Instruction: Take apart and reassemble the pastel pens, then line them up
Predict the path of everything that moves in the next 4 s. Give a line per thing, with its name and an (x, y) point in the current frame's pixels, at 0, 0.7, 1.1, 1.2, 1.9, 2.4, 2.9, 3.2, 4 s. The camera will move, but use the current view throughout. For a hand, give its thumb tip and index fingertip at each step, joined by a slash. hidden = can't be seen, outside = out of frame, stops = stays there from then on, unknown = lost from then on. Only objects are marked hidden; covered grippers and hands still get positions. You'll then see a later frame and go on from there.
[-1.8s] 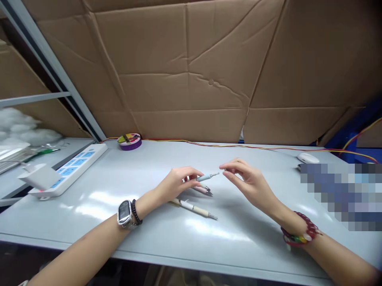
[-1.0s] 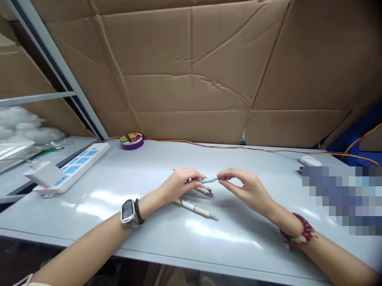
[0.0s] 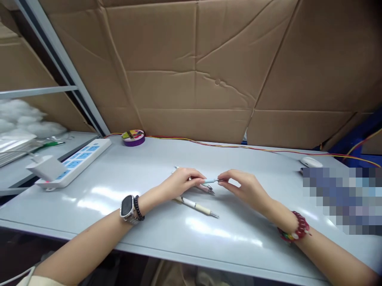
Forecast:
pastel blue pen: (198, 183) (200, 187) (199, 186) (200, 188) (200, 186) (196, 192) (200, 194) stops
pastel cream pen: (195, 206) (195, 206) (195, 206) (195, 206) (195, 206) (195, 206) (197, 185) (195, 181) (203, 187)
small metal pen tip: hidden (229, 173) (229, 173) (229, 173) (229, 173) (227, 174) (225, 175) (220, 174) hidden
left hand: (205, 181)/(207, 184) (209, 187)/(213, 188) (207, 184)/(211, 190) (206, 185)/(210, 191) (206, 187)/(215, 187) (202, 188)/(208, 190) (208, 183)/(203, 189) (204, 178)/(201, 184) (211, 188)/(205, 193)
right hand: (222, 183)/(219, 183) (221, 187)/(220, 189) (219, 186)/(220, 189) (219, 187)/(223, 193) (216, 189)/(222, 198) (230, 173)/(228, 165) (227, 175)/(223, 176) (224, 178)/(220, 175) (221, 187)/(222, 194)

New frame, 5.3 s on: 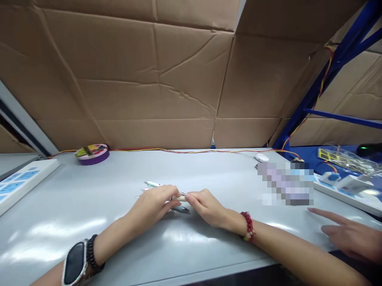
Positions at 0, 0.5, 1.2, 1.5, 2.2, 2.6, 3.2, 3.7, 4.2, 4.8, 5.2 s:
pastel green pen: (162, 188) (162, 188) (162, 188) (162, 188) (171, 193) (174, 192) (175, 193) (176, 193) (169, 192) stops
left hand: (178, 201)/(177, 204) (178, 203)/(176, 206) (179, 206)/(181, 206) (179, 210)/(181, 205) (175, 203)/(169, 196) (175, 200)/(168, 198) (180, 201)/(175, 198) (177, 210)/(178, 186) (168, 189)/(167, 183) (169, 186)/(171, 179) (138, 163)/(149, 162)
right hand: (188, 196)/(194, 212) (187, 200)/(192, 213) (182, 208)/(190, 214) (181, 212)/(185, 204) (185, 207)/(176, 192) (188, 200)/(177, 190) (184, 202)/(176, 191) (185, 211)/(183, 186) (197, 199)/(194, 197) (197, 196)/(198, 200) (195, 197)/(195, 201)

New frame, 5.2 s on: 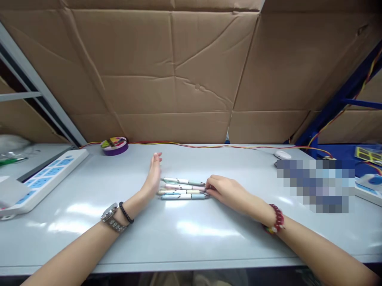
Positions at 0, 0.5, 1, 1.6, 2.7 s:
left hand: (155, 155)/(164, 154) (152, 157)/(164, 157) (150, 161)/(158, 159) (146, 161)/(157, 158) (166, 164)/(179, 165)

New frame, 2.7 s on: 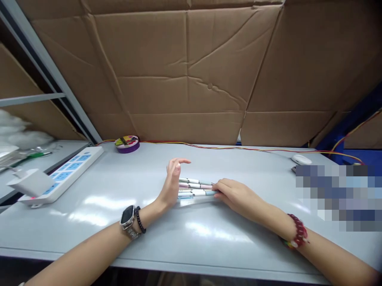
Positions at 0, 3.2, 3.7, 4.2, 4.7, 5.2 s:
right hand: (217, 193)/(216, 196) (218, 189)/(223, 197) (218, 189)/(222, 198) (221, 199)/(221, 195) (221, 198)/(222, 198) (220, 193)/(224, 198)

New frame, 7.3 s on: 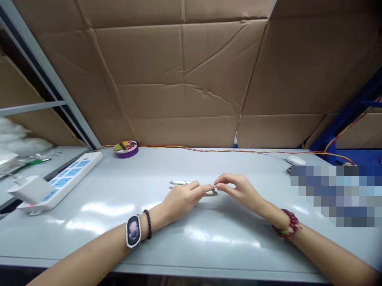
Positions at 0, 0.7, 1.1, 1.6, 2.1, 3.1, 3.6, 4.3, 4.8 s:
pastel blue pen: (195, 191) (194, 193) (193, 195) (193, 198) (193, 199) stops
pastel cream pen: (199, 194) (199, 194) (198, 193) (196, 193) (194, 192) (196, 187) (194, 187) (189, 190) (189, 194)
small metal pen tip: hidden hidden hidden hidden hidden hidden (216, 182) (215, 188) (215, 190)
left hand: (201, 193)/(212, 188) (203, 194)/(204, 189) (204, 196)/(203, 193) (205, 200)/(207, 195) (207, 205)/(203, 200) (200, 189)/(199, 187) (199, 185)/(201, 186) (197, 188)/(196, 189) (196, 191)/(195, 190)
right hand: (217, 184)/(215, 189) (226, 182)/(219, 178) (217, 191)/(214, 192) (214, 198)/(213, 195) (217, 195)/(216, 196) (218, 186)/(215, 187) (218, 185)/(215, 183) (221, 188)/(214, 188) (219, 190)/(214, 188)

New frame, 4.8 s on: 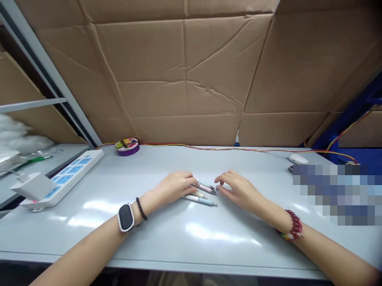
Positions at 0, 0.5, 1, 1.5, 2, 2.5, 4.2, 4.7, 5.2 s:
pastel pink pen: (198, 185) (196, 182) (195, 182) (194, 185) (194, 185) (193, 184) (191, 186) (188, 183) (188, 183)
pastel green pen: (196, 182) (196, 182) (196, 182) (196, 182) (196, 182) (196, 182) (196, 182) (198, 174) (196, 174)
left hand: (198, 188)/(197, 187) (196, 181)/(194, 181) (201, 184)/(198, 182) (203, 184)/(198, 187) (200, 188)/(212, 181) (198, 185)/(212, 179) (197, 184)/(200, 187) (185, 172)/(188, 170) (184, 170)/(185, 174)
right hand: (221, 187)/(216, 186) (216, 188)/(214, 188) (219, 181)/(215, 181) (221, 182)/(216, 182) (220, 181)/(216, 180) (222, 181)/(219, 181) (227, 183)/(225, 188) unknown

